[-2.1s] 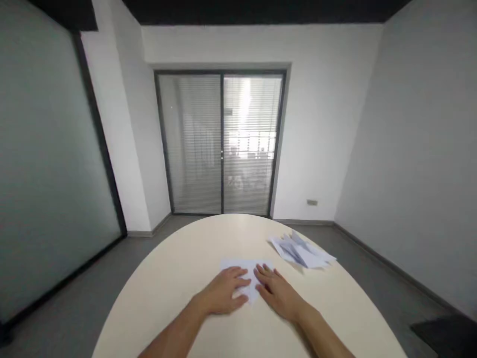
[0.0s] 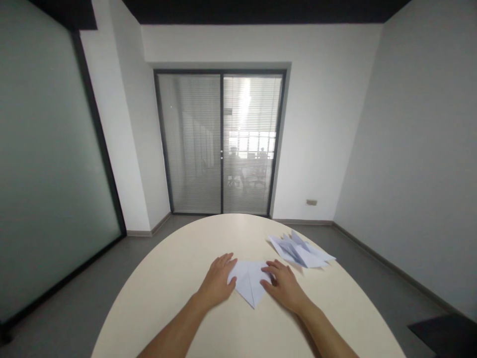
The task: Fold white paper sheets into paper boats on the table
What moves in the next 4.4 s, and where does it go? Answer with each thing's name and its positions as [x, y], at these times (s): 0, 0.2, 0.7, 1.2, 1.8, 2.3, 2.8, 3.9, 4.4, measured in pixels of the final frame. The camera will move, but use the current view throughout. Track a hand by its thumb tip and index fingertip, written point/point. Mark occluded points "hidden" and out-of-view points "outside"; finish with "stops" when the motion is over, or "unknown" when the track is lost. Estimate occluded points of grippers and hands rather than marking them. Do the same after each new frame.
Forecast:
left hand: [234, 279]/[237, 261] [242, 282]/[242, 262] [250, 291]/[245, 264] [246, 299]/[249, 273] [242, 289]/[245, 267] [240, 283]/[244, 262] [243, 282]/[246, 275] [245, 281]/[244, 286] [246, 296]/[256, 293]
right hand: [264, 281]/[263, 270] [259, 285]/[253, 272] [256, 287]/[258, 266] [262, 280]/[263, 261] [265, 278]/[263, 265] [268, 271]/[264, 270] [263, 279]/[261, 279] [258, 285]/[259, 264] [260, 283]/[258, 265]

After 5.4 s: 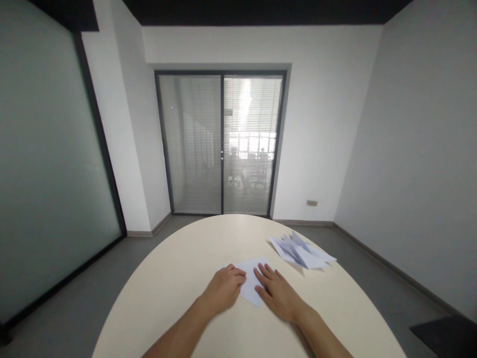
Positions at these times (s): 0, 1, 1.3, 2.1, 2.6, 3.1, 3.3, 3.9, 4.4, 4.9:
folded white paper sheet: [251, 279] [249, 274] [250, 270] [251, 270] [251, 267] [249, 269] [248, 271] [248, 274] [244, 277] [244, 277]
left hand: [241, 285]/[249, 286] [241, 288]/[249, 281] [243, 283]/[248, 280] [237, 284]/[242, 279] [237, 279]/[242, 279] [230, 274]/[235, 278] [228, 275]/[232, 279] [247, 298]/[248, 274] [242, 301]/[244, 284] [241, 299]/[244, 291]
right hand: [258, 288]/[254, 270] [256, 293]/[250, 273] [259, 287]/[250, 278] [266, 286]/[257, 277] [263, 284]/[255, 276] [257, 294]/[251, 277] [256, 304]/[250, 277] [257, 291]/[250, 280] [262, 284]/[256, 283] [263, 288]/[259, 285]

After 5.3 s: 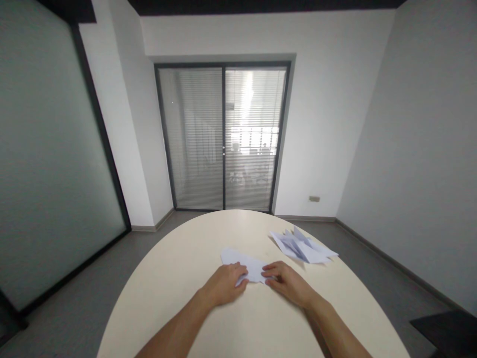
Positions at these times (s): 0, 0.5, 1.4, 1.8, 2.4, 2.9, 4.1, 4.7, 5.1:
left hand: [245, 282]/[249, 275] [245, 273]/[250, 274] [249, 290]/[254, 276] [250, 283]/[257, 269] [235, 270]/[233, 265] [232, 274]/[231, 255] [231, 260]/[234, 256] [226, 272]/[237, 271] [233, 275]/[238, 263]
right hand: [266, 280]/[262, 275] [265, 271]/[261, 272] [280, 274]/[266, 276] [261, 277]/[258, 260] [269, 269]/[266, 261] [269, 270]/[272, 264] [274, 252]/[275, 251] [285, 277]/[267, 269] [273, 278]/[264, 266]

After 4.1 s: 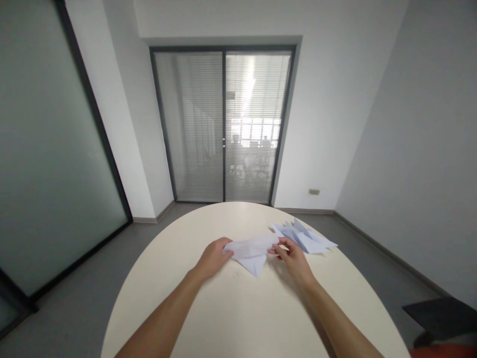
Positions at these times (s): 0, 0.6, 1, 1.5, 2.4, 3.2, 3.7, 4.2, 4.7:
left hand: [231, 252]/[234, 248] [226, 264]/[237, 263] [233, 267]/[238, 255] [232, 261]/[234, 262] [227, 249]/[229, 250] [234, 257]/[245, 253] [238, 259]/[244, 259] [238, 263]/[243, 261] [242, 267]/[244, 266]
right hand: [274, 245]/[275, 243] [285, 268]/[267, 261] [272, 270]/[264, 259] [270, 269]/[264, 257] [274, 256]/[270, 246] [275, 258]/[264, 250] [261, 265]/[262, 250] [262, 262]/[265, 250] [270, 258]/[270, 254]

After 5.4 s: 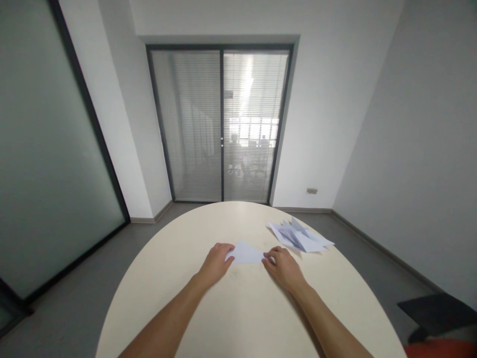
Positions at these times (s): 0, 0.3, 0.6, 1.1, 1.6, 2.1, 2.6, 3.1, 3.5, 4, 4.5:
folded white paper sheet: [245, 254] [245, 254] [245, 259] [241, 271] [239, 278] [239, 272] [242, 267] [246, 249] [247, 247] [247, 243] [246, 243]
left hand: [232, 258]/[235, 249] [232, 259]/[236, 250] [236, 265]/[239, 259] [241, 276]/[242, 257] [242, 286]/[242, 259] [240, 277]/[244, 252] [238, 270]/[249, 248] [232, 257]/[233, 240] [231, 248]/[230, 247] [229, 241]/[224, 238] [229, 240]/[226, 240]
right hand: [265, 259]/[264, 258] [266, 259]/[264, 257] [266, 260]/[263, 258] [264, 264]/[262, 260] [261, 266]/[258, 259] [263, 259]/[260, 260] [262, 260]/[259, 258] [267, 252]/[265, 254] stops

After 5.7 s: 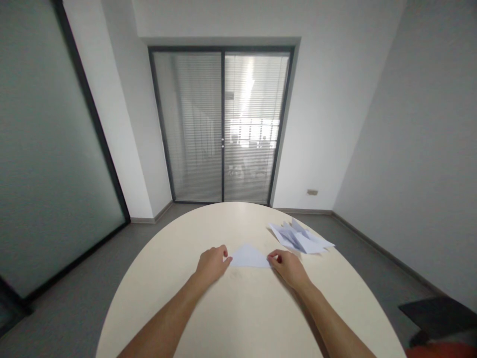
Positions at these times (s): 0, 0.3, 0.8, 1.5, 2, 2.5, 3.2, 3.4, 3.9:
folded white paper sheet: [248, 258] [249, 258] [251, 258] [251, 262] [254, 266] stops
left hand: [230, 258]/[226, 257] [230, 260]/[230, 251] [242, 268]/[247, 264] [244, 266]/[242, 268] [250, 275]/[255, 259] [248, 275]/[249, 257] [251, 276]/[254, 259] [250, 277]/[253, 259] [248, 275]/[249, 257]
right hand: [271, 257]/[269, 260] [271, 257]/[267, 256] [258, 272]/[260, 254] [257, 270]/[258, 254] [252, 275]/[254, 255] stops

